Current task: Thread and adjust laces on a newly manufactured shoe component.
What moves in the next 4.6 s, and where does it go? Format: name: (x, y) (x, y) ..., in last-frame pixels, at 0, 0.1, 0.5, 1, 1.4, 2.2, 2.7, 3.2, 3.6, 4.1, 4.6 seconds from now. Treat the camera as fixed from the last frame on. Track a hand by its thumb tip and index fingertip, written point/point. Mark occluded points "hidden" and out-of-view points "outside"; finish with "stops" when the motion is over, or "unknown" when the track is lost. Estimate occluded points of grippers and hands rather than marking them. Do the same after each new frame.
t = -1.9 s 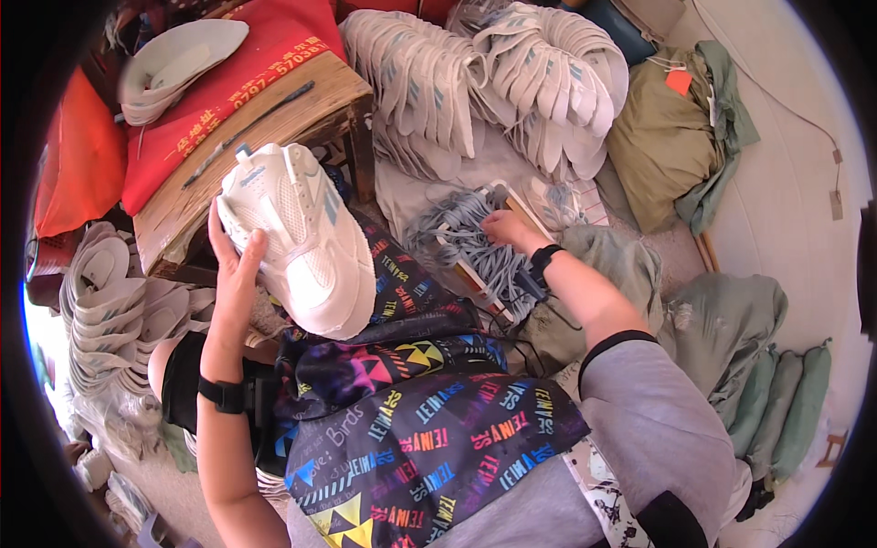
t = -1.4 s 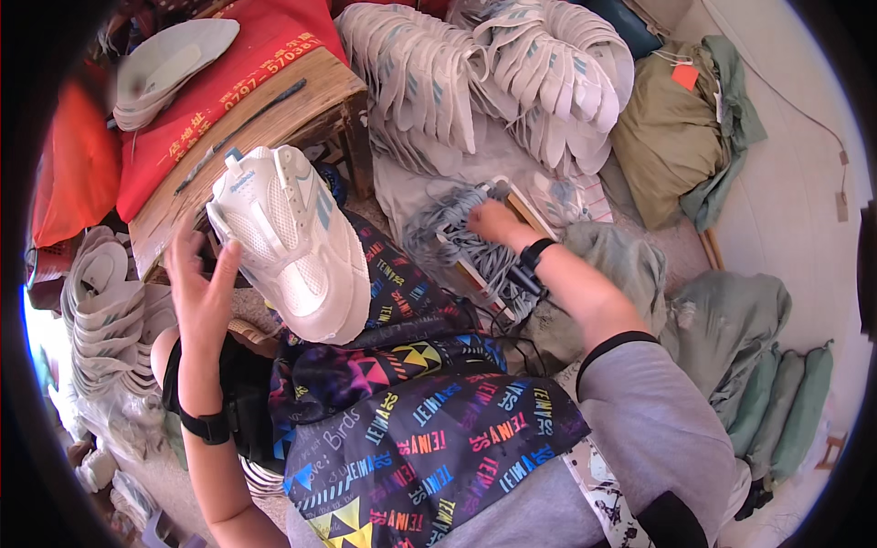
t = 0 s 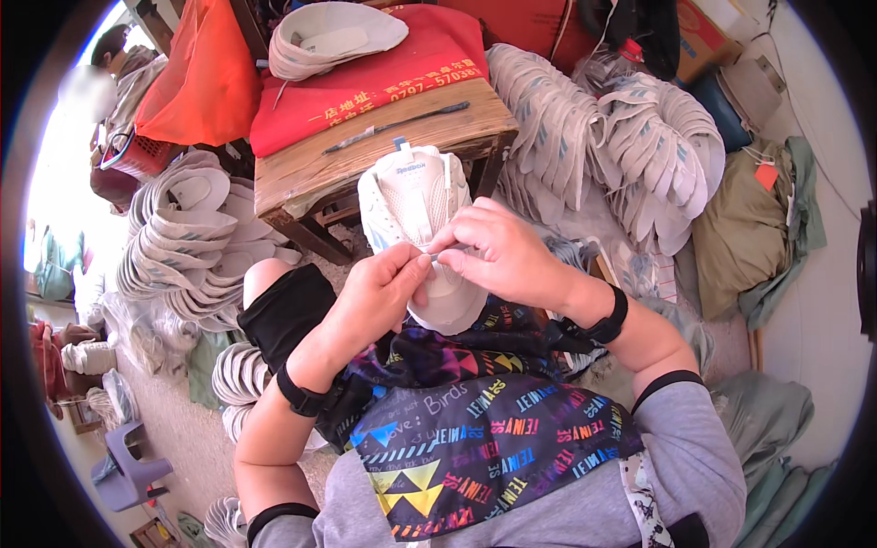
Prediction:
light blue shoelace: (437, 255) (433, 248) (436, 244) (439, 238) (431, 239) (387, 242) (425, 249) (413, 254) (415, 246) (431, 244) (429, 245)
left hand: (428, 260)/(432, 276) (418, 257)/(425, 268) (419, 265)/(405, 227) (415, 265)/(402, 227) (412, 259)/(406, 221) (210, 292)/(212, 288) (137, 398)/(143, 400) (154, 348)/(152, 336) (378, 254)/(376, 256) (404, 258)/(399, 273) (399, 256)/(391, 223)
right hand: (449, 256)/(441, 246) (453, 250)/(451, 242) (457, 238)/(458, 230) (449, 236)/(455, 231) (442, 241)/(447, 234) (516, 246)/(520, 238) (644, 248)/(641, 234) (649, 273)/(647, 277) (491, 215)/(479, 207) (478, 226)/(476, 238) (473, 236)/(475, 240)

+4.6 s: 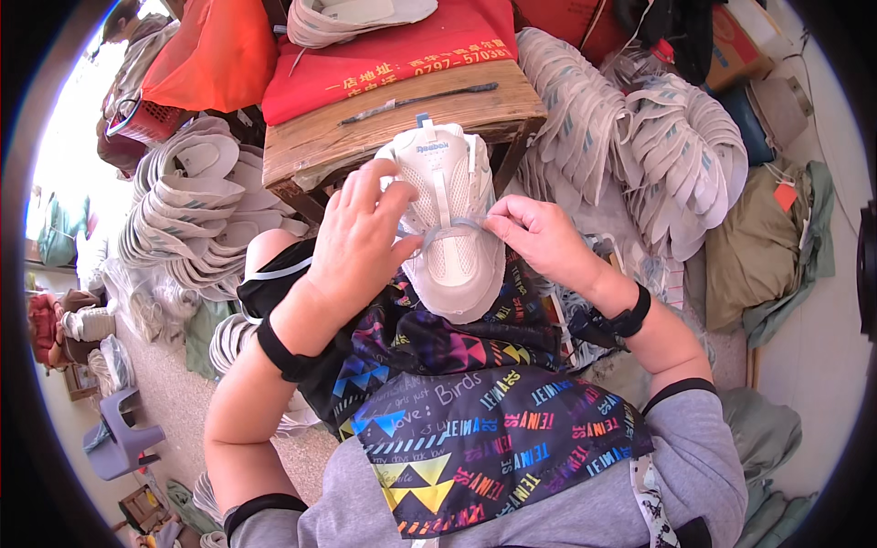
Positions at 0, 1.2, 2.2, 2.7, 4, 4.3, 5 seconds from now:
light blue shoelace: (444, 229) (442, 228) (450, 223) (467, 216) (459, 219) (431, 224) (439, 204)
left hand: (412, 238)/(406, 203) (416, 229)/(405, 228) (441, 212)/(439, 209) (458, 221)/(461, 212) (455, 198)/(444, 183) (411, 174)/(405, 168) (439, 213)/(435, 209)
right hand: (491, 223)/(492, 227) (470, 231)/(481, 244) (475, 235)/(462, 195) (499, 233)/(484, 202) (484, 227)/(490, 203) (462, 210)/(470, 201) (453, 209)/(433, 192)

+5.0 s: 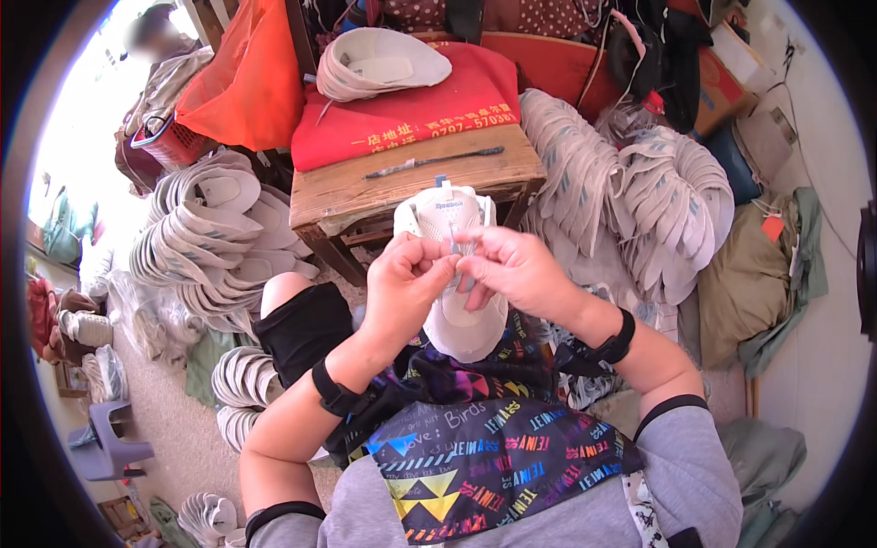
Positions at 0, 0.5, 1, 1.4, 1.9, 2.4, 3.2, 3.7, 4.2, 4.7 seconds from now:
light blue shoelace: (454, 252) (438, 287) (428, 287) stops
left hand: (453, 260)/(449, 256) (407, 345)/(399, 337) (93, 338)/(125, 377) (96, 344)/(122, 371) (98, 320)/(123, 346) (100, 316)/(124, 340) (125, 318)/(146, 338) (138, 331)/(156, 350) (158, 333)/(175, 351) (182, 327)/(196, 344)
right hand: (466, 257)/(449, 241) (464, 256)/(463, 256) (458, 267)/(450, 263) stops

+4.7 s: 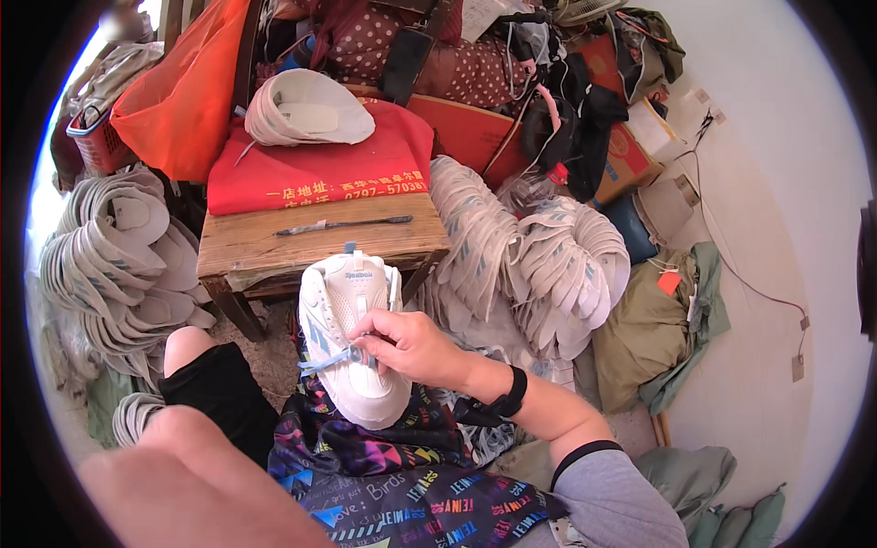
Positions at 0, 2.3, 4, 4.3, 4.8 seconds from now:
light blue shoelace: (337, 358) (458, 274) (345, 283) (331, 266) (312, 241)
left hand: (103, 396)/(123, 421) (391, 347)/(397, 372) (289, 107)/(265, 151) unknown
right hand: (363, 342)/(353, 340) (637, 30)/(619, 25) (393, 427)/(374, 404) (388, 420)/(373, 400) (411, 246)/(390, 239)

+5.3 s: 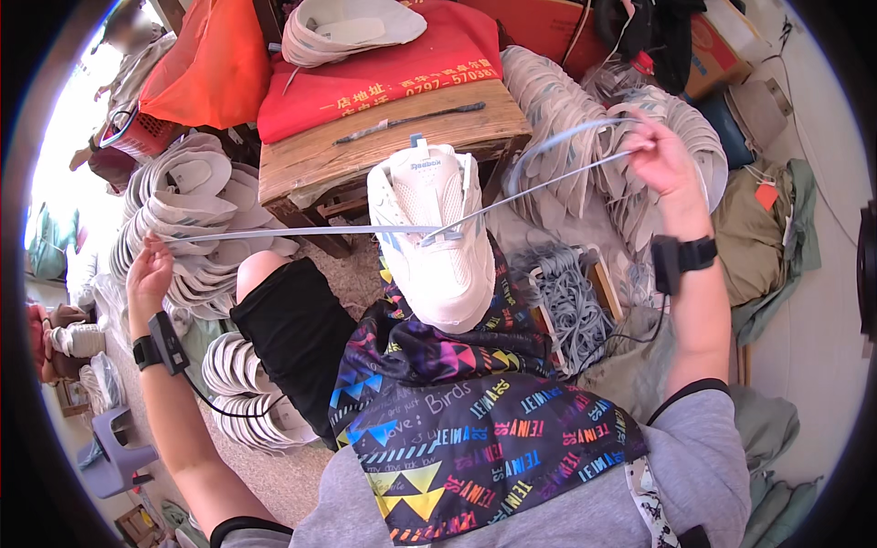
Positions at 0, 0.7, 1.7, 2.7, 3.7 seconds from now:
left hand: (147, 243)/(150, 229) (210, 207)/(222, 207) (405, 247)/(406, 268) (404, 247)/(390, 259) (410, 237)/(403, 230)
right hand: (642, 118)/(632, 111) (642, 177)/(636, 167) (477, 225)/(486, 224) (487, 234)/(482, 228) (466, 227)/(471, 213)

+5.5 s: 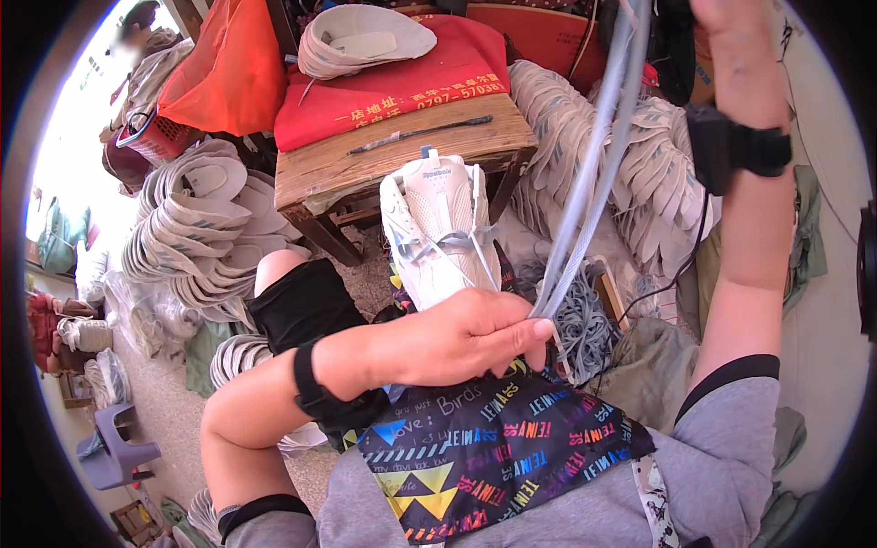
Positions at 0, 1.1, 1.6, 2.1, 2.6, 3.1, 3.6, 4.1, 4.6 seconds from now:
light blue shoelace: (575, 233) (430, 211) (443, 174) (371, 163) (438, 232) (443, 221) (436, 233) (445, 243) (439, 243)
left hand: (529, 326)/(540, 334) (398, 241)/(391, 233) (421, 51)/(396, 107) (282, 35)/(318, 42) (180, 227)/(184, 221) (53, 256)/(53, 232) (380, 231)/(387, 216) (417, 227)/(414, 244) (400, 247)/(399, 256)

